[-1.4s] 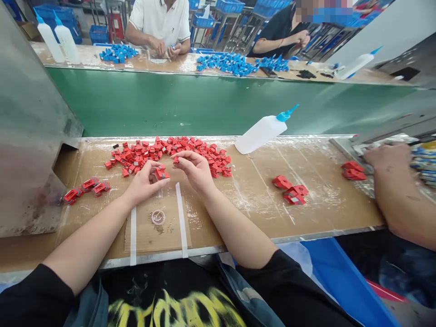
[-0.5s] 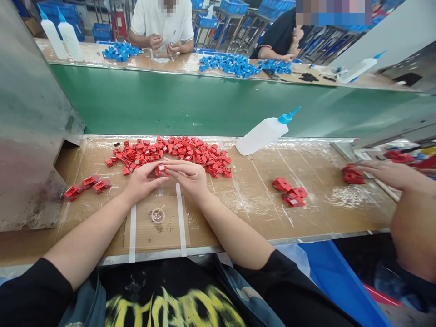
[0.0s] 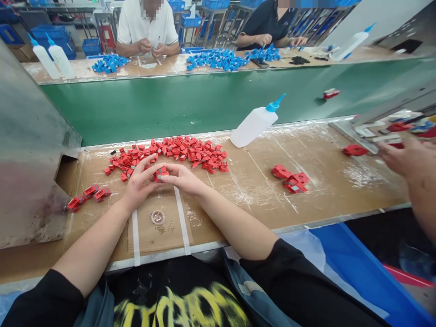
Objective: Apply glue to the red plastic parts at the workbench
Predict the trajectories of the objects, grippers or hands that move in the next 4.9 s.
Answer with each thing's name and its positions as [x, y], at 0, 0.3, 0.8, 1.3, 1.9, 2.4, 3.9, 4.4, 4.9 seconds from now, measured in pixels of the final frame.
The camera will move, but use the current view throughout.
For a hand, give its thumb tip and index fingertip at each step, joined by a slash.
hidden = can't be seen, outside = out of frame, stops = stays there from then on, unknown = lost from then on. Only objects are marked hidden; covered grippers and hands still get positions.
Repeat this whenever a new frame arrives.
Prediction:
red plastic housing: [161, 174] [161, 172] [157, 173] [155, 173] [152, 174] [155, 174] [303, 186] [283, 177] [283, 177]
red plastic housing: [102, 193] [102, 193] [102, 193] [102, 193] [102, 193] [102, 193] [102, 193] [124, 194] [145, 182]
red plastic housing: [91, 191] [91, 191] [91, 191] [91, 191] [91, 191] [91, 191] hidden [124, 181] [143, 175]
left hand: [162, 182]/[164, 164] [166, 193]/[165, 161] [166, 187]/[161, 160] [165, 182]/[161, 167] [163, 181]/[160, 166] [163, 189]/[160, 163] [109, 196]/[102, 192] [120, 162]/[130, 161] [156, 185]/[147, 175]
right hand: [160, 178]/[153, 171] [158, 181]/[155, 170] [158, 176]/[153, 172] [162, 174]/[156, 170] [159, 173]/[154, 168] [154, 181]/[148, 177] [248, 175]/[257, 165] [157, 200]/[173, 198] [162, 210]/[173, 211]

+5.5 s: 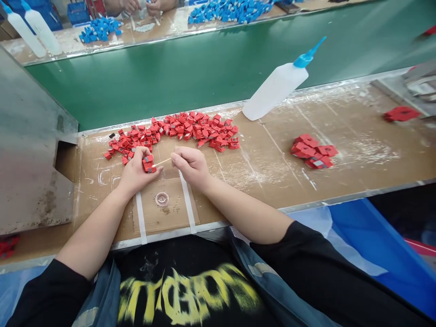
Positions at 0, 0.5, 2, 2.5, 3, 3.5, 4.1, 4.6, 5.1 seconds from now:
red plastic housing: [149, 165] [150, 166] [104, 162] [119, 168] [136, 174] [141, 170] [144, 167] [142, 163] [155, 158]
red plastic housing: [147, 158] [148, 159] hidden hidden hidden hidden hidden hidden [135, 165]
thin wooden glue stick: [163, 162] [159, 161] hidden hidden hidden [163, 197] stops
left hand: [160, 169]/[150, 158] [161, 170]/[150, 158] [118, 151]/[107, 154] unknown
right hand: [172, 156]/[179, 169] [164, 157]/[171, 168] [138, 166]/[139, 159] unknown

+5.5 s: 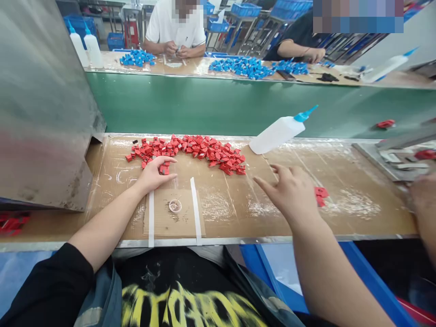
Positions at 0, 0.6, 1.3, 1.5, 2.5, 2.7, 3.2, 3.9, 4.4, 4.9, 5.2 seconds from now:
red plastic housing: [319, 193] [292, 184] stops
red plastic housing: [164, 169] [165, 171] [169, 171] [169, 172] [152, 159] [149, 157] [159, 165] [165, 168] [165, 165] [164, 163] [162, 167]
thin wooden glue stick: [176, 204] [177, 200] [177, 169] [177, 169] [176, 202] stops
left hand: [176, 174]/[175, 162] [178, 178]/[172, 166] [178, 179]/[174, 169] [178, 178]/[174, 169] [166, 159]/[157, 153] [162, 158]/[154, 151] [171, 168]/[165, 159] [171, 175]/[171, 165] [166, 171]/[165, 158] [171, 174]/[170, 156] [170, 161]/[169, 159]
right hand: [253, 174]/[262, 170] [178, 199]/[192, 201] [181, 164]/[188, 176] [181, 163]/[189, 176] [175, 170]/[177, 173] [166, 157]/[167, 152] [179, 157]/[175, 157] [167, 169]/[164, 160] [166, 168]/[163, 154] [167, 166]/[163, 154] [166, 174]/[163, 154]

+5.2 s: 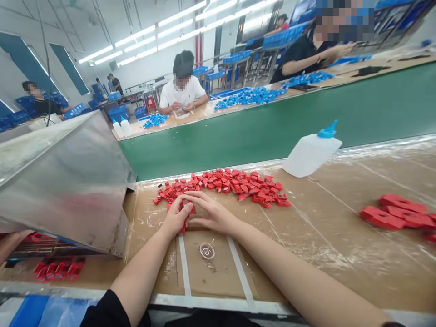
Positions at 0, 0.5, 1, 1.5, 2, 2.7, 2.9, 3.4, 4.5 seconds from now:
red plastic housing: [185, 211] [269, 237] [357, 223] stops
red plastic housing: hidden [152, 200] [185, 207] [189, 208] [196, 215] stops
thin wooden glue stick: [208, 248] [208, 248] [208, 248] [211, 247] [215, 246] [206, 215] stops
left hand: [193, 204]/[194, 201] [146, 192]/[148, 190] [197, 213]/[191, 207] [197, 214]/[192, 201] [209, 227]/[195, 209] [209, 230]/[197, 212] [208, 228]/[196, 212] [210, 228]/[196, 211] [208, 232]/[195, 212]
right hand: [192, 216]/[185, 198] [267, 239]/[262, 225] [221, 207]/[231, 214] [210, 248]/[225, 248] [213, 239]/[231, 242] [207, 211]/[219, 220] [208, 213]/[220, 221] [210, 210]/[223, 219] [211, 211]/[225, 220]

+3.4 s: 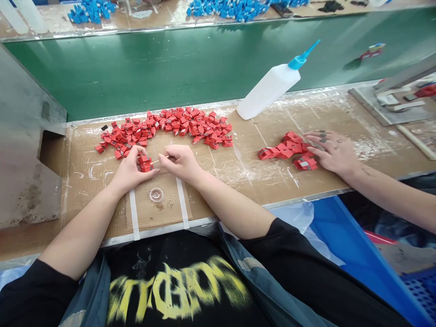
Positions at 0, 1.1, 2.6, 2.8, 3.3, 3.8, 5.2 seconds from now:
red plastic housing: [144, 163] [144, 164] [114, 156] [127, 154] [134, 154] [136, 155] [125, 150]
thin wooden glue stick: [155, 162] [156, 163] [157, 191] stops
left hand: [158, 173]/[145, 158] [156, 177]/[143, 159] [98, 135]/[121, 153] [121, 142]/[132, 153] [130, 146]/[139, 156] [130, 145]/[138, 160] [140, 150]/[133, 147]
right hand: [159, 155]/[172, 163] [160, 156]/[173, 164] [135, 158]/[132, 153] [143, 151]/[139, 141] [137, 151]/[135, 148] [138, 162]/[137, 150] [139, 158]/[127, 143]

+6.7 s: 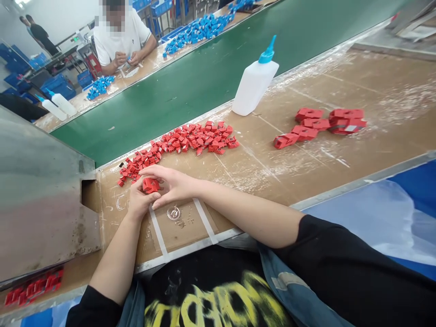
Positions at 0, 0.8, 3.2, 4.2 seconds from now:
row of red plastic housings: [34, 288] [34, 288] [73, 296] [109, 285]
left hand: [160, 193]/[157, 178] [169, 196]/[162, 188] [79, 274]/[70, 277] [126, 274]/[118, 259]
right hand: [153, 208]/[139, 176] [153, 209]/[141, 184] [146, 301]/[129, 305] [123, 266]/[118, 259]

